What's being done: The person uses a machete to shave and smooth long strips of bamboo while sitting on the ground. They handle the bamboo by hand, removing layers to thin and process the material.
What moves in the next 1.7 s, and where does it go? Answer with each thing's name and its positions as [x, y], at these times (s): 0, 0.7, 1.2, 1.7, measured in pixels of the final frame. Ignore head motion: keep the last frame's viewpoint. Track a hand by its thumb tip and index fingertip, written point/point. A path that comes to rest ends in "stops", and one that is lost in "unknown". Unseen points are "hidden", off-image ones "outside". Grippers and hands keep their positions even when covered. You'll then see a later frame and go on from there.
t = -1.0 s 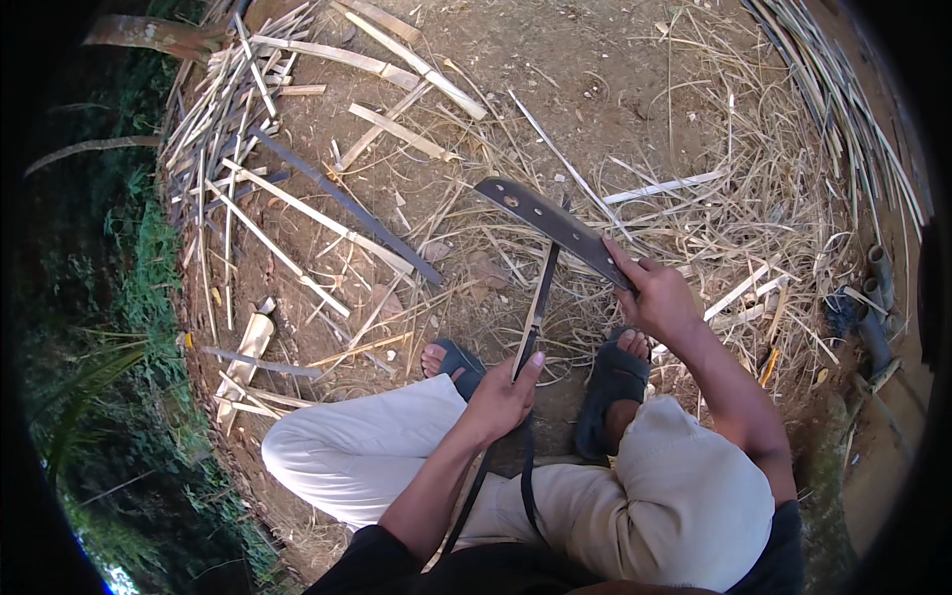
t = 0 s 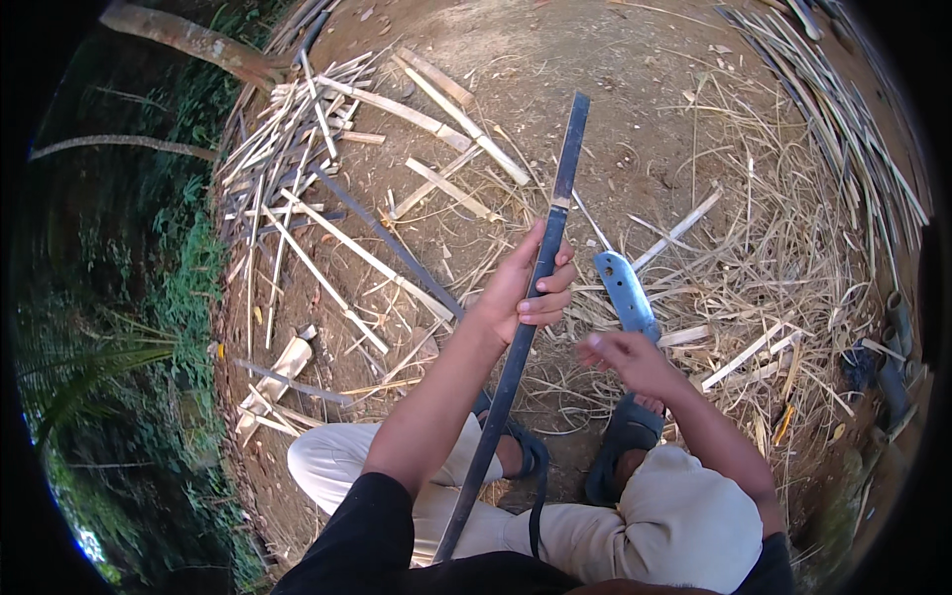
machete with perforated blade: [632, 309] [632, 309] [637, 318] [653, 306]
long dark bamboo strip: [525, 330] [561, 351] [556, 385] [560, 387]
left hand: [542, 222]/[559, 262] [499, 317]/[545, 355] [538, 394]/[547, 427] [541, 399]/[563, 427]
right hand: [591, 345]/[588, 350] [565, 359]/[562, 371] [648, 365]/[661, 346] [663, 348]/[683, 338]

